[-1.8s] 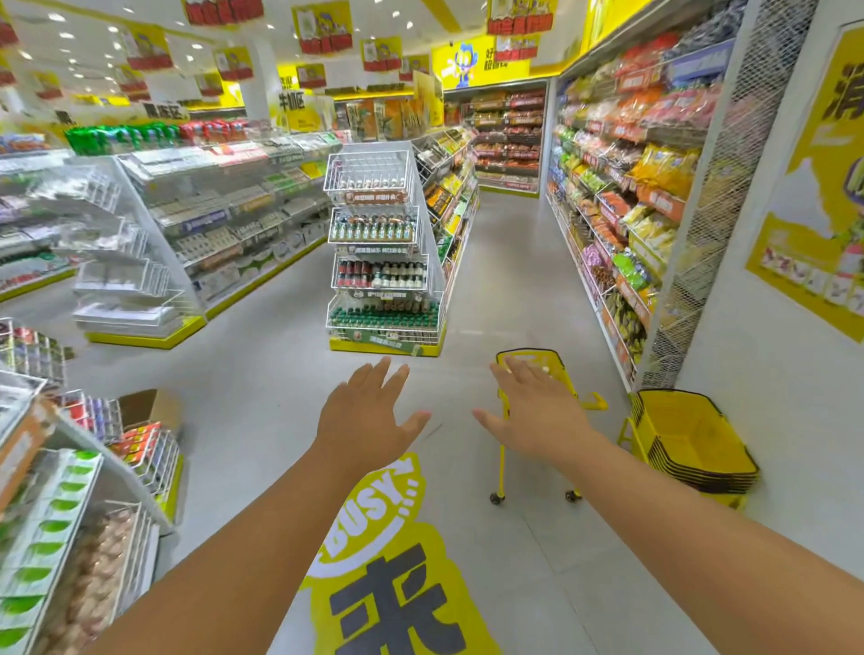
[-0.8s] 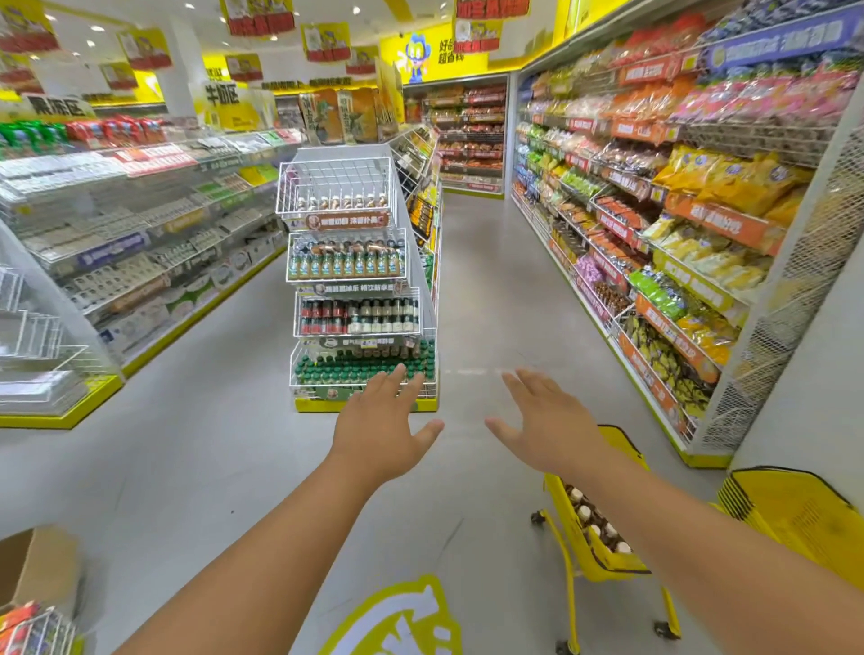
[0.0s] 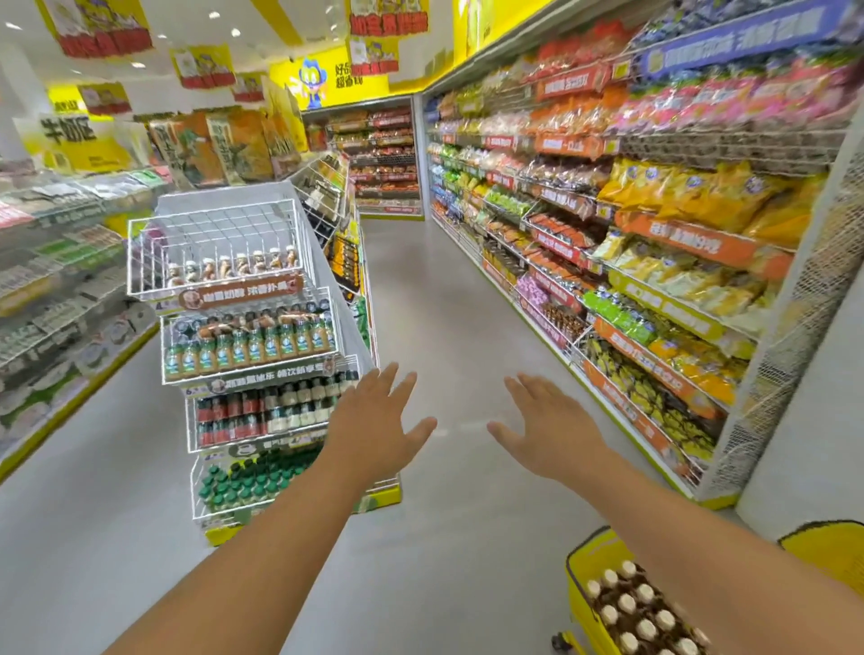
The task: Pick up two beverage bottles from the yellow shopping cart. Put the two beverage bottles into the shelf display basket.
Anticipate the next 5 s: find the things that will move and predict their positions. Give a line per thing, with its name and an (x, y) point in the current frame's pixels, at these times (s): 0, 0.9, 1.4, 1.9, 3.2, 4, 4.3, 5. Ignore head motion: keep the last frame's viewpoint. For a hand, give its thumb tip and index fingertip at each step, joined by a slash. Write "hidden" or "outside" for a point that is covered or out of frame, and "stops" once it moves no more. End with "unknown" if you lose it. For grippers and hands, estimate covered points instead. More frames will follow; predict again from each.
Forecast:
brown Nescafe coffee bottle: hidden (640, 561) (640, 561) (640, 561) (640, 563) (689, 435) (698, 349) (579, 253)
brown Nescafe coffee bottle: hidden (656, 583) (656, 583) (656, 583) (656, 580) (733, 475) (753, 388) (640, 260)
left hand: (433, 411)/(414, 362) (624, 403)/(639, 375) (667, 457)/(680, 440) (655, 535)/(667, 520) (643, 564)/(650, 561) (697, 441)/(703, 428) (713, 347)/(721, 333) (591, 239)/(591, 230)
right hand: (492, 416)/(510, 370) (653, 429)/(698, 418) (686, 476)/(722, 490) (662, 549)/(690, 561) (653, 577)/(657, 574) (727, 465)/(744, 465) (749, 378)/(762, 373) (633, 243)/(641, 237)

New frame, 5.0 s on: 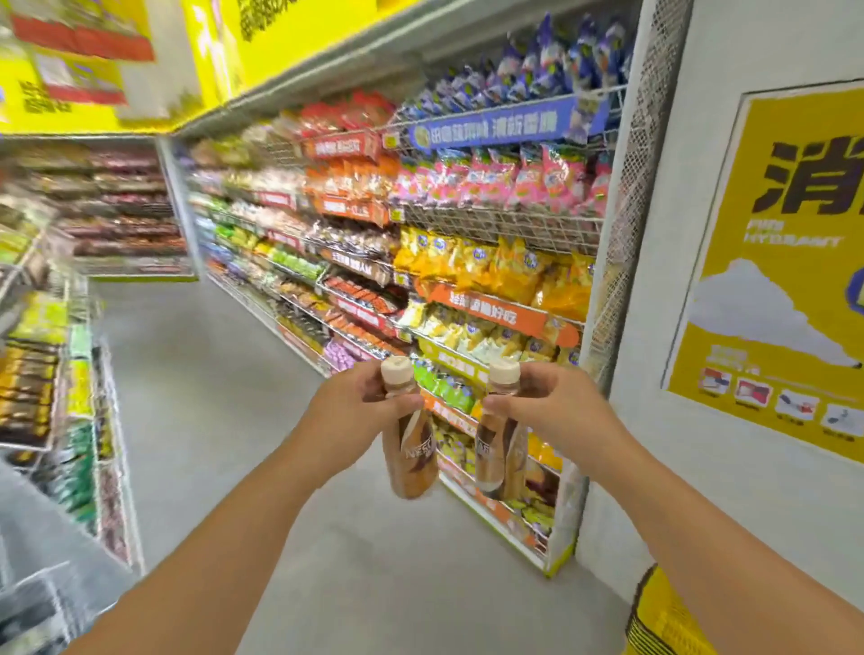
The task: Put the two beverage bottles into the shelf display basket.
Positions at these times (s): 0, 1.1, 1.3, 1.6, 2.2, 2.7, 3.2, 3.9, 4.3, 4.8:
brown Nescafe coffee bottle: (406, 431) outside outside outside outside outside outside outside stops
brown Nescafe coffee bottle: (501, 431) outside outside outside outside outside outside outside stops
left hand: (420, 399)/(415, 380) outside outside outside outside outside outside outside outside outside
right hand: (483, 401)/(491, 389) outside outside outside outside outside outside outside outside outside

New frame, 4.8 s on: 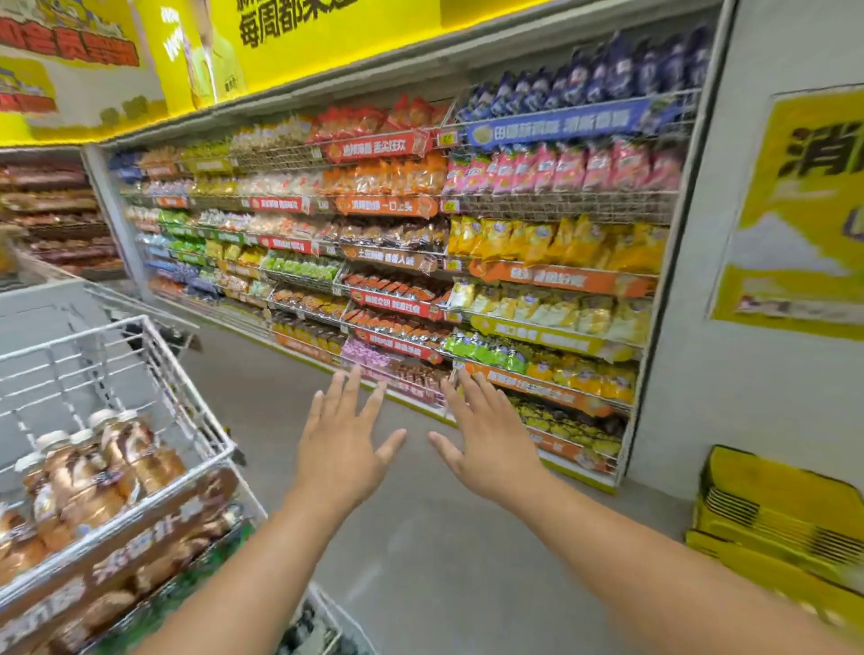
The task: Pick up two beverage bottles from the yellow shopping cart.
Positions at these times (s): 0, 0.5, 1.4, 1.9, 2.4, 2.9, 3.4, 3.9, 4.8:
brown Nescafe coffee bottle: hidden hidden (749, 602) (749, 602) (749, 602) (749, 602) (750, 602) (751, 594) (820, 437)
brown Nescafe coffee bottle: hidden hidden (775, 614) (775, 614) (775, 614) (775, 614) (775, 613) (778, 606) outside
left hand: (403, 426)/(381, 376) (792, 481)/(728, 427) outside outside/(832, 453) (816, 531)/(777, 507) (771, 588)/(739, 567) (767, 603)/(750, 592) (765, 596)/(755, 584) (833, 436)/(822, 427)
right hand: (430, 427)/(447, 375) outside outside outside (841, 536)/(840, 522) (792, 591)/(792, 579) (773, 606)/(771, 594) (779, 601)/(780, 599) outside

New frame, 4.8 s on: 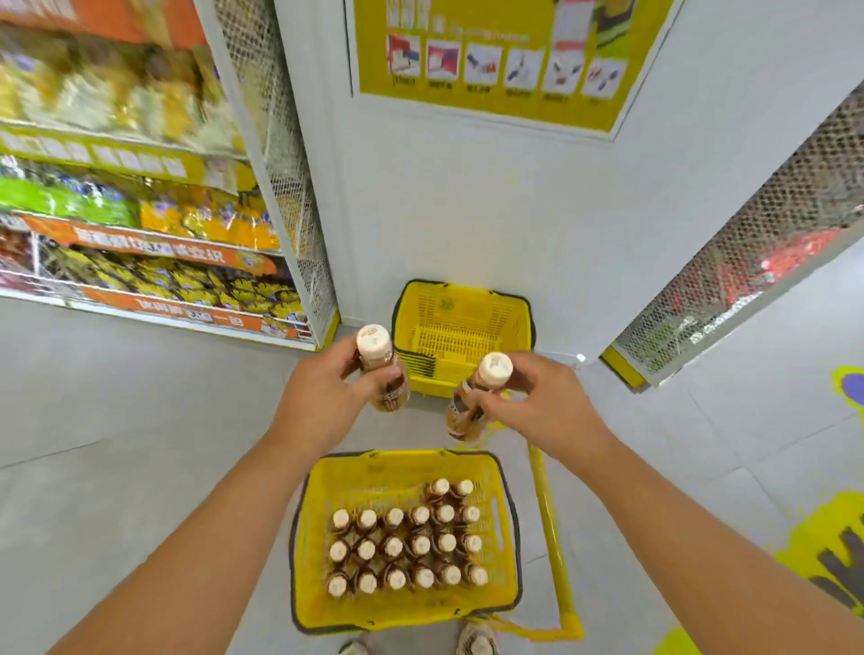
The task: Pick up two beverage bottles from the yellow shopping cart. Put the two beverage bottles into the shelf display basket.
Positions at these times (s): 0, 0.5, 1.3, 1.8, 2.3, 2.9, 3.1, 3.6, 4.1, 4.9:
brown Nescafe coffee bottle: (383, 370) (295, 143) hidden hidden hidden hidden hidden hidden hidden hidden
brown Nescafe coffee bottle: (478, 398) (578, 200) hidden hidden hidden hidden hidden hidden hidden hidden
left hand: (395, 372)/(388, 349) (316, 78)/(295, 46) unknown
right hand: (471, 394)/(478, 378) (597, 123)/(598, 99) unknown

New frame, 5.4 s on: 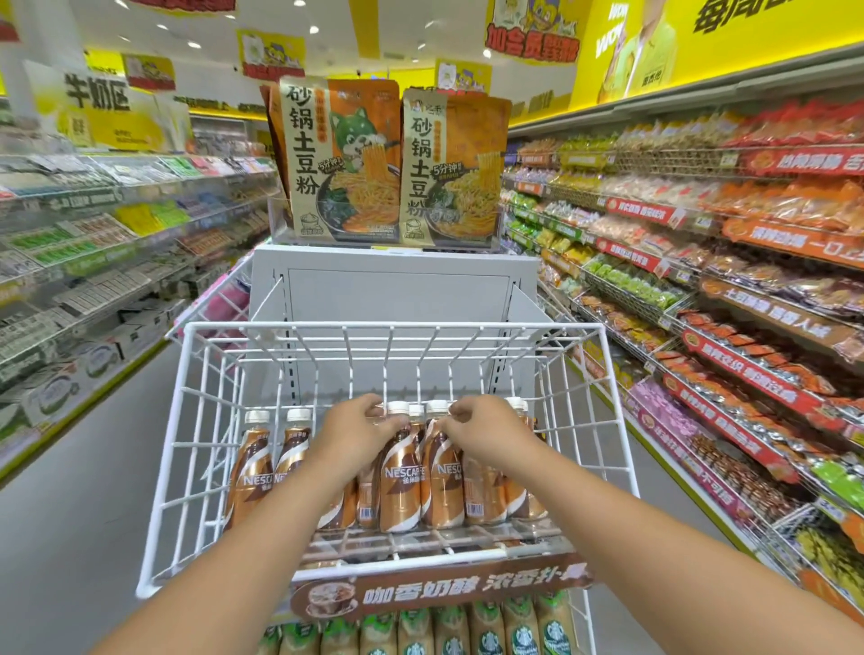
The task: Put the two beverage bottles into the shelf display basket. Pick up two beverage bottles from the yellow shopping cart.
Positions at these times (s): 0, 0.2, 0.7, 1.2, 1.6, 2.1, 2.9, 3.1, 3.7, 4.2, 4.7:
left hand: (408, 412)/(380, 393) (410, 423)/(385, 390) (478, 514)/(426, 447) (612, 627)/(542, 511) outside unknown
right hand: (440, 416)/(452, 404) (453, 427)/(458, 423) (514, 512)/(519, 444) (657, 617)/(658, 515) outside unknown

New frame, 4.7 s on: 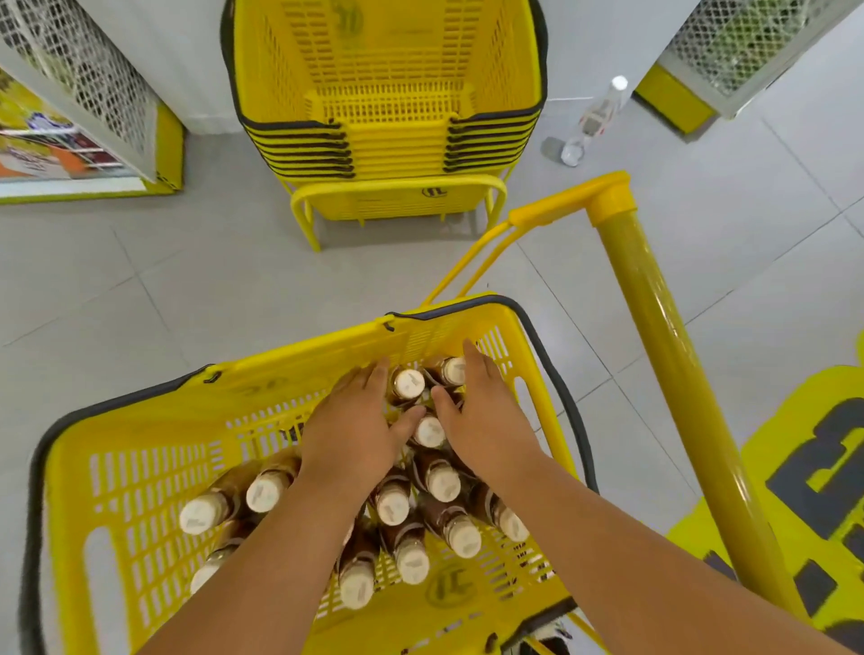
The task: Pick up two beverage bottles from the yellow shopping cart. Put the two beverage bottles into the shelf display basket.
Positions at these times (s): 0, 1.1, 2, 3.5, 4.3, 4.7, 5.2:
brown Nescafe coffee bottle: (450, 374) (472, 373) hidden hidden hidden hidden hidden
left hand: (425, 400)/(386, 349) (423, 391)/(409, 346) unknown
right hand: (435, 385)/(468, 335) (454, 377)/(463, 353) unknown

